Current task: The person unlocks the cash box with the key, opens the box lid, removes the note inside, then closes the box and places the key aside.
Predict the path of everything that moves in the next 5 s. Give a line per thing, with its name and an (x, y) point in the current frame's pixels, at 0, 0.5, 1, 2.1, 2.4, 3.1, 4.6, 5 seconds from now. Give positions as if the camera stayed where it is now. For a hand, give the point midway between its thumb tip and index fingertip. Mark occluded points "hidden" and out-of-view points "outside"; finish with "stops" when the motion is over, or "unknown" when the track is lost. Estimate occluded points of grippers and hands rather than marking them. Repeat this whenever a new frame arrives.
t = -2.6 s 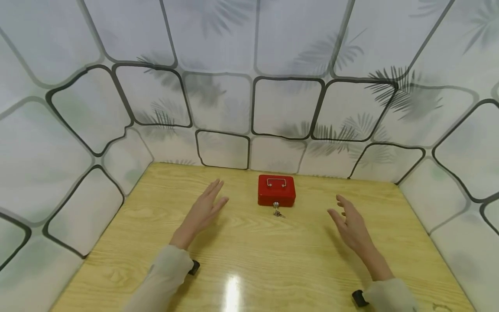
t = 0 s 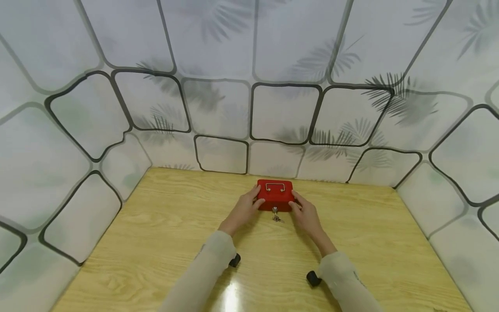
red metal cash box: (274, 195) (274, 197) (274, 201) (274, 212) stops
small silver keys on a ring: (276, 216) (276, 217) (276, 221) (274, 232) (273, 235) stops
left hand: (262, 191) (262, 194) (261, 199) (259, 209) stops
right hand: (290, 196) (290, 199) (290, 204) (289, 215) (289, 218) (289, 219) (277, 237) (271, 242)

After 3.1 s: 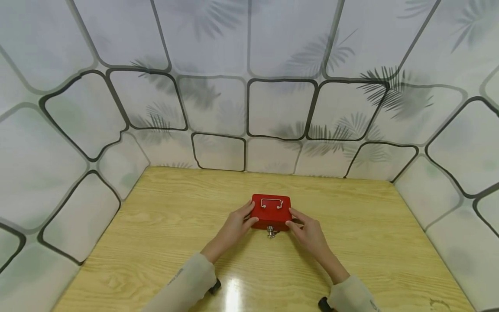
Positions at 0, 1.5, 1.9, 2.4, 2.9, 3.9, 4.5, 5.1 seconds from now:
right hand: (287, 215) (276, 232) (269, 238) stops

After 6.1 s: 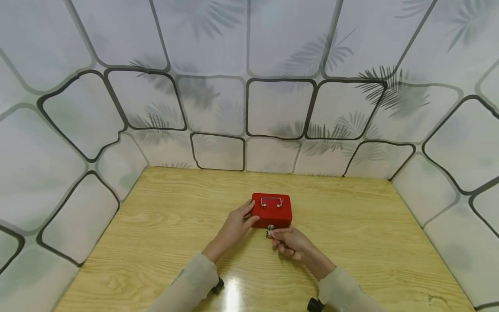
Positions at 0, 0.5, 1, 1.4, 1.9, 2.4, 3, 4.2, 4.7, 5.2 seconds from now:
left hand: (257, 208) (257, 208) (257, 208) (257, 208) (257, 208) (257, 208) (257, 209) (256, 208) (256, 204) (257, 198)
right hand: (270, 234) (271, 234) (271, 234) (272, 234) (293, 226) (294, 213) (289, 212) (288, 211) (289, 208) (290, 200)

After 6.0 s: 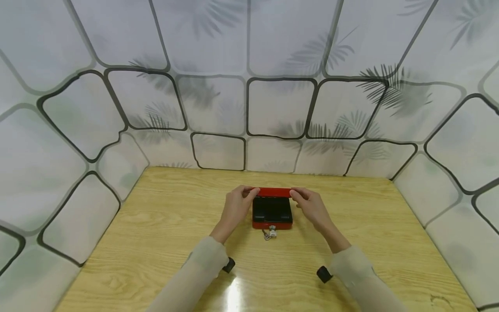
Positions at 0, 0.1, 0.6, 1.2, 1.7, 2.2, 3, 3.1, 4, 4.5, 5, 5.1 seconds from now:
right hand: (291, 189) (290, 188) (290, 184) (292, 180) (292, 183) (292, 182) (292, 183) (292, 183) (292, 198) (290, 207) (286, 212) (285, 212)

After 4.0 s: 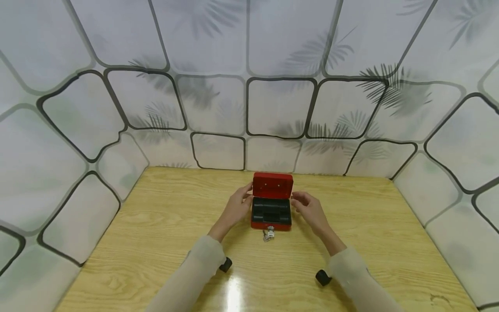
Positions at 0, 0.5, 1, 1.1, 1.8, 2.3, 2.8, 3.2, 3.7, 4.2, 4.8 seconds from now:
black plastic coin tray: (271, 211) (271, 211) (271, 211) (271, 211) (270, 211) (271, 210) (280, 207) (285, 206) (299, 206) (316, 201) (315, 195)
left hand: (253, 188) (252, 192) (253, 195) (252, 196) (252, 201) (253, 202) stops
right hand: (292, 197) (290, 206) (286, 211) (285, 212) (284, 213) (286, 209) (293, 207) (299, 208) (314, 208) (329, 204) (328, 198)

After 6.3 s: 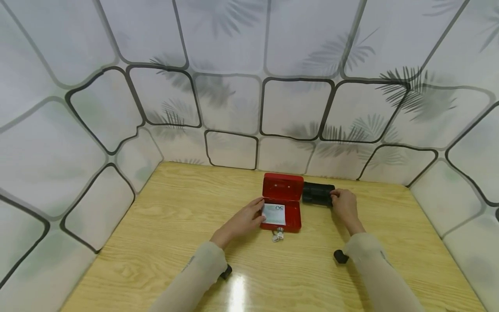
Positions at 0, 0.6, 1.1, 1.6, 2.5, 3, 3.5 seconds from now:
right hand: (331, 194) (332, 193) (331, 188) (322, 193) (300, 204) (290, 208) (285, 212)

